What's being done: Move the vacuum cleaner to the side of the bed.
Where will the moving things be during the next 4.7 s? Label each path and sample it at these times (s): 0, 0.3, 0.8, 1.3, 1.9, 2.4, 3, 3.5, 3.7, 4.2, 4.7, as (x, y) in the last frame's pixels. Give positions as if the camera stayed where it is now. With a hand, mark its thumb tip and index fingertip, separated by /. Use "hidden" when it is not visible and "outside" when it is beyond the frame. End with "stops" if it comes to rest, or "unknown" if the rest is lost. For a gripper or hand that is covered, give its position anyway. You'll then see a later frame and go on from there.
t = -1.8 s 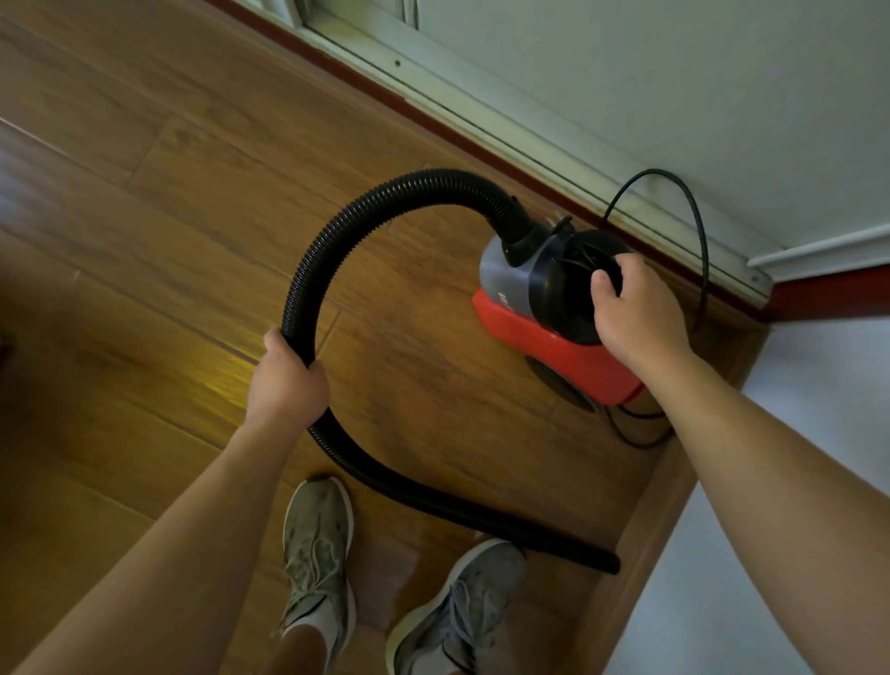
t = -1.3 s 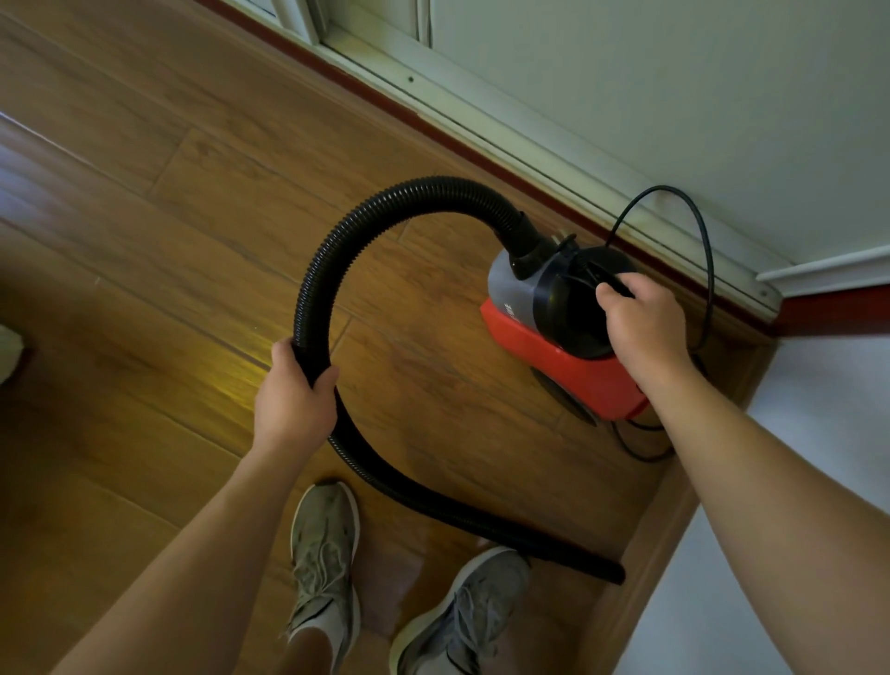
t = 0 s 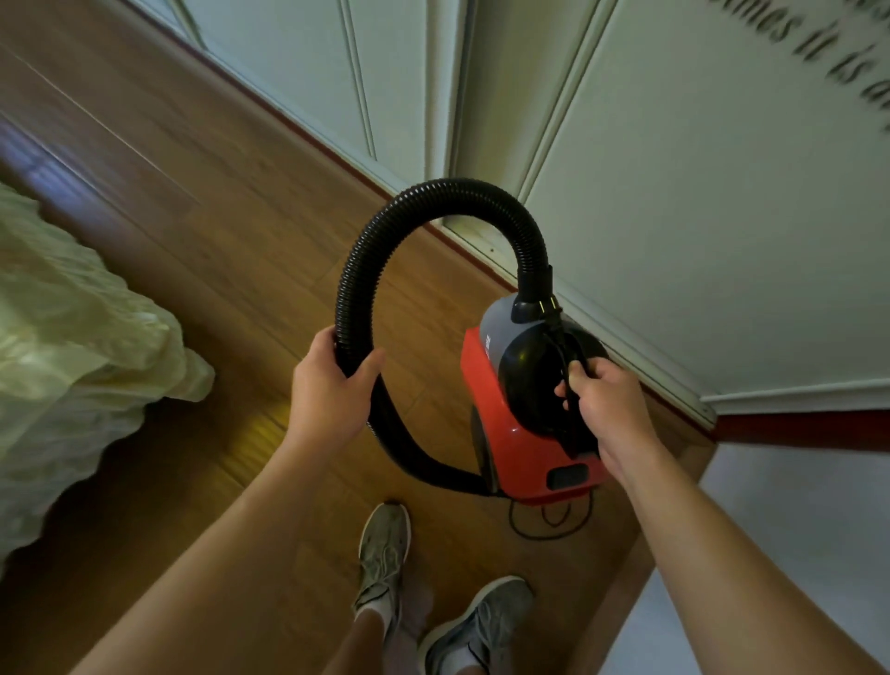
red and black vacuum cleaner: (535, 399) (494, 385) (343, 328) hidden hidden hidden hidden outside outside outside outside
black ribbed vacuum hose: (353, 327) (233, 265) outside hidden hidden hidden hidden hidden hidden hidden hidden
black power plug with cord: (555, 323) (516, 268) outside hidden hidden hidden hidden hidden hidden hidden hidden
left hand: (375, 347)/(351, 324) (270, 306)/(242, 275) outside unknown
right hand: (572, 362)/(555, 380) (544, 320)/(521, 352) (420, 38)/(378, 172) unknown

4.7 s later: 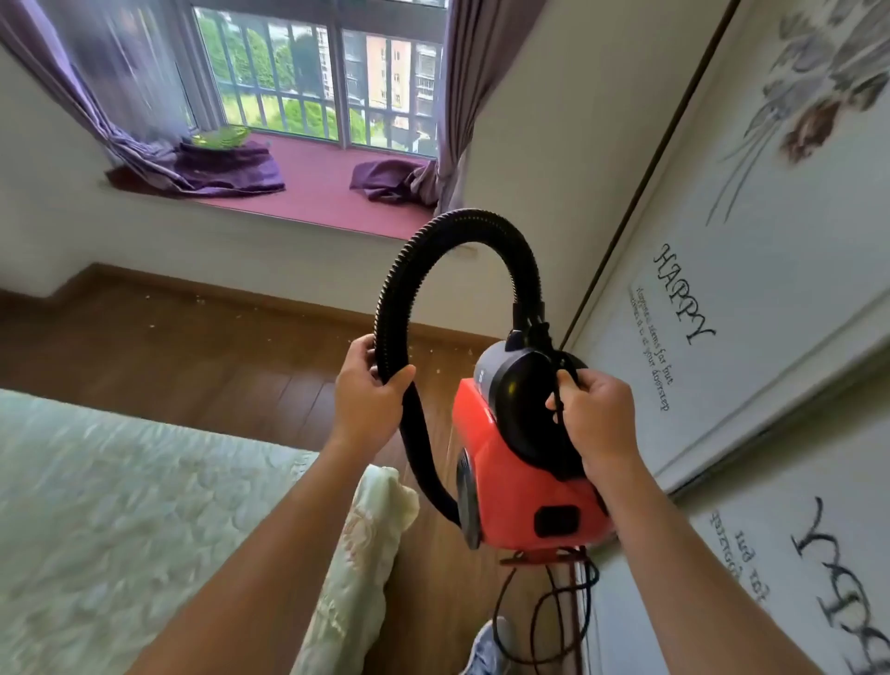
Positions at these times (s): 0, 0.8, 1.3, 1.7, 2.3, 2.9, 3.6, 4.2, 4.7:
red and black vacuum cleaner: (528, 448) (477, 259) (399, 210) (330, 186) (197, 162) (53, 144) outside outside outside
black ribbed vacuum hose: (391, 331) (370, 205) (297, 174) (225, 154) (74, 149) outside outside outside outside
black power plug with cord: (545, 345) (467, 192) (383, 154) (303, 134) (148, 116) outside outside outside outside
left hand: (409, 368)/(392, 342) (389, 224)/(375, 212) (317, 188)/(300, 183) (244, 165)/(228, 159) (101, 157)/(81, 154) outside outside outside outside
right hand: (564, 373)/(546, 391) (478, 207)/(476, 219) (395, 166)/(393, 174) (316, 145)/(318, 153) (169, 125)/(177, 133) (18, 106)/(28, 115) outside outside outside

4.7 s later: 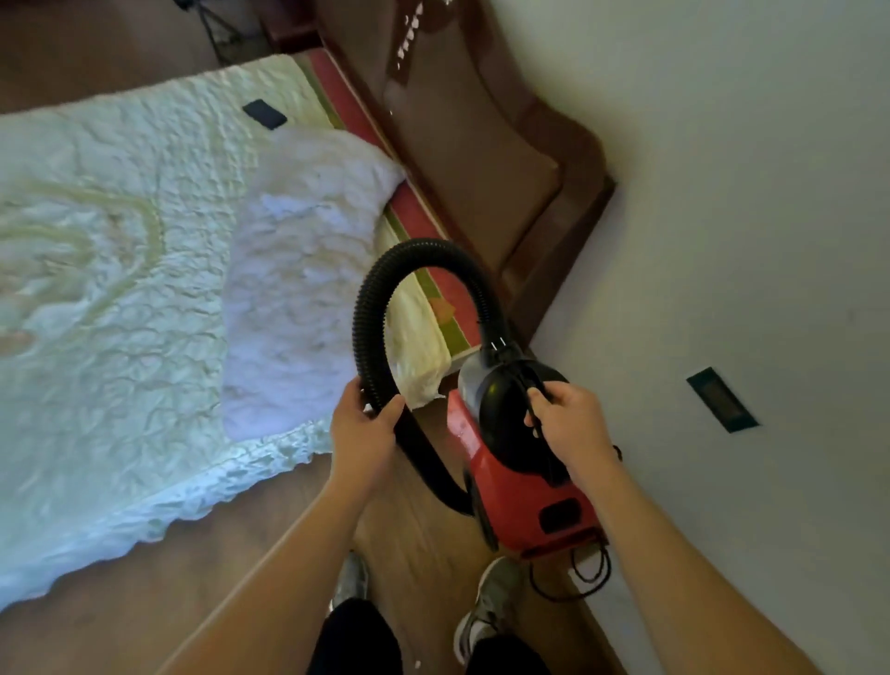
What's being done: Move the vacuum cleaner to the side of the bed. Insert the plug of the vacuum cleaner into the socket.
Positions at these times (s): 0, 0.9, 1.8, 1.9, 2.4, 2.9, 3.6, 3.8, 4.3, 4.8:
red and black vacuum cleaner: (521, 452) (472, 470) (450, 468) (448, 468) (436, 463) (436, 463) (436, 456) stops
black ribbed vacuum hose: (371, 359) (350, 472) (380, 528) (378, 528) (378, 526) (386, 517) (389, 533) (390, 537) (389, 547) (502, 531)
black power plug with cord: (508, 360) (428, 424) (406, 461) (403, 463) (392, 464) (400, 453) (399, 452) (400, 451) (406, 445) (426, 411)
left hand: (395, 398)/(384, 381) (382, 476)/(376, 474) (387, 511)/(383, 516) (385, 511)/(381, 516) (385, 509)/(383, 516) (395, 501)/(390, 503) (398, 513)/(392, 516) (397, 517)/(390, 520) (399, 521)/(374, 543) (414, 467)/(370, 478)
right hand: (532, 389)/(526, 416) (454, 432)/(459, 447) (423, 458)/(425, 466) (420, 460)/(424, 467) (409, 457)/(416, 462) (418, 451)/(418, 457) (412, 450)/(410, 442) (397, 455)/(398, 449) (404, 448)/(404, 440) (423, 417)/(423, 415)

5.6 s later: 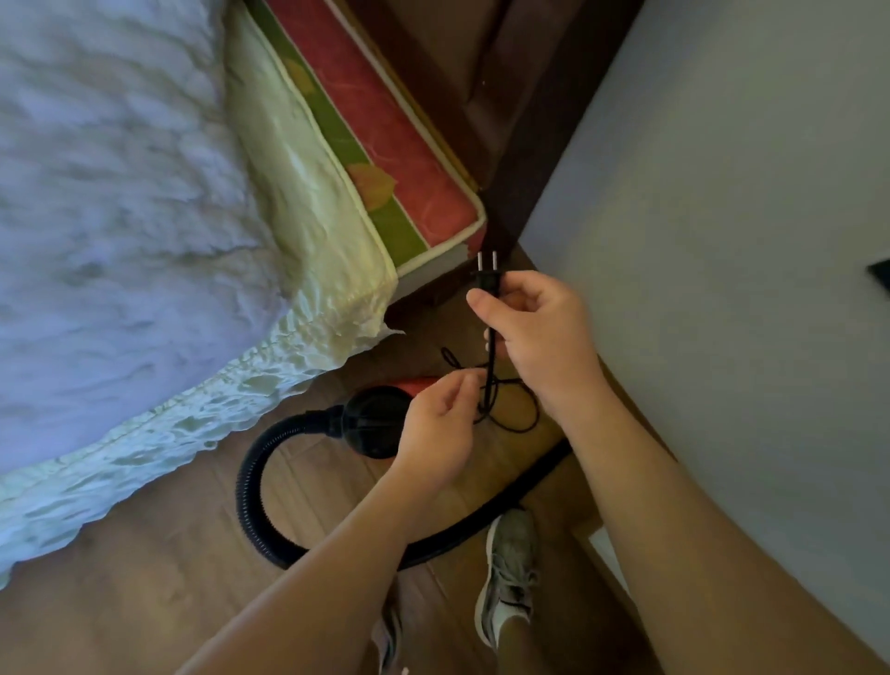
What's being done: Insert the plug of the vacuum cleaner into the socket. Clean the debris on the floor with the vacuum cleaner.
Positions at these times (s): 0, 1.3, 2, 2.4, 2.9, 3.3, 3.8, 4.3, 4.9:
black power plug with cord: (488, 281) outside outside outside outside outside outside outside outside
left hand: (470, 371)/(490, 373) (706, 433)/(722, 416) (765, 423)/(778, 402) (773, 416)/(802, 407) (792, 406)/(823, 398) (792, 402)/(806, 390) (782, 423)/(807, 388) (764, 404)/(763, 342) (562, 327)/(543, 262)
right hand: (468, 289)/(473, 290) (888, 350)/(886, 331) outside outside outside outside outside outside (646, 255)/(674, 202)

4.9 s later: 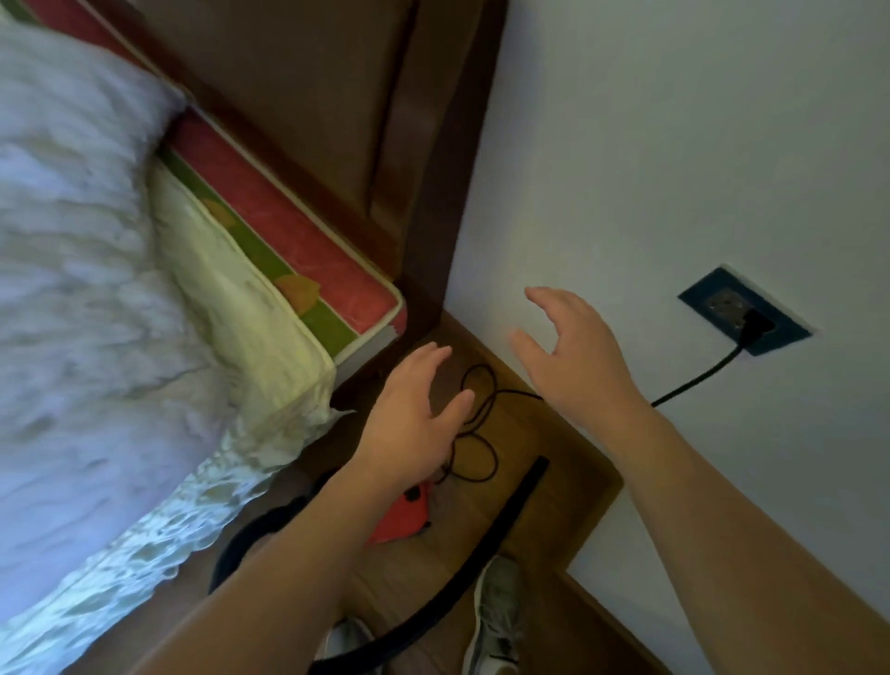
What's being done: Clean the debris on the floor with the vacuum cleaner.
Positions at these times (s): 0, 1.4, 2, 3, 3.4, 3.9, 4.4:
black ribbed vacuum hose: (348, 664) (348, 664) (385, 613) (279, 611) (233, 608) (186, 586) (171, 561)
left hand: (469, 389)/(447, 339) outside outside outside outside outside outside
right hand: (513, 326)/(527, 283) outside/(313, 640) outside outside outside outside outside

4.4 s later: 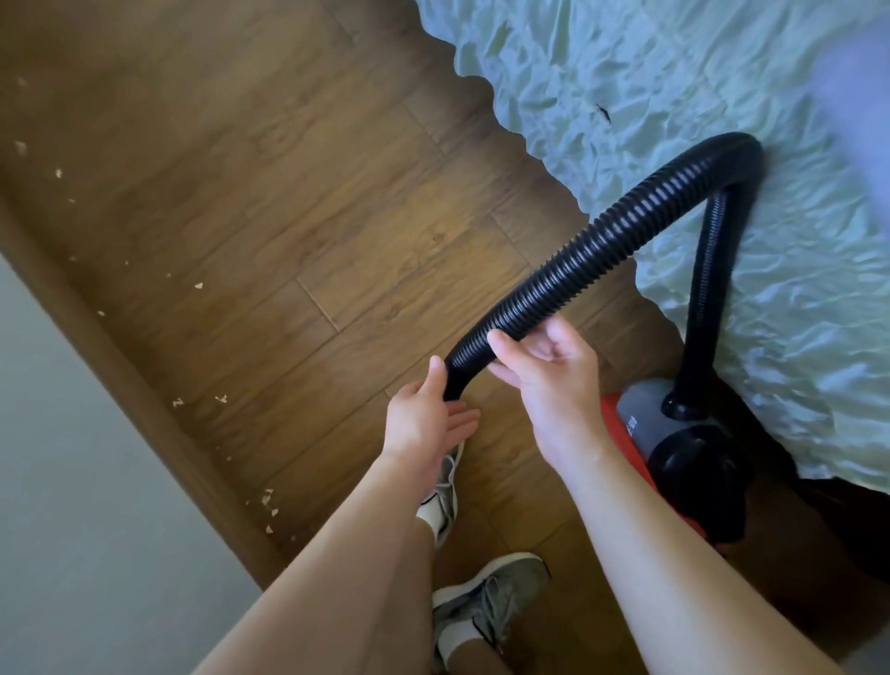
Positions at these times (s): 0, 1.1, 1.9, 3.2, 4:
black ribbed vacuum hose: (605, 244) (676, 296) (626, 503) (613, 529) (622, 534)
left hand: (437, 356)/(440, 379) (456, 273)/(385, 268) (511, 404)/(467, 331) (537, 450)/(512, 389) (542, 452)/(518, 393)
right hand: (493, 340)/(499, 323) (551, 386)/(584, 339) (741, 580)/(757, 553) (686, 542)/(724, 529) (688, 534)/(726, 524)

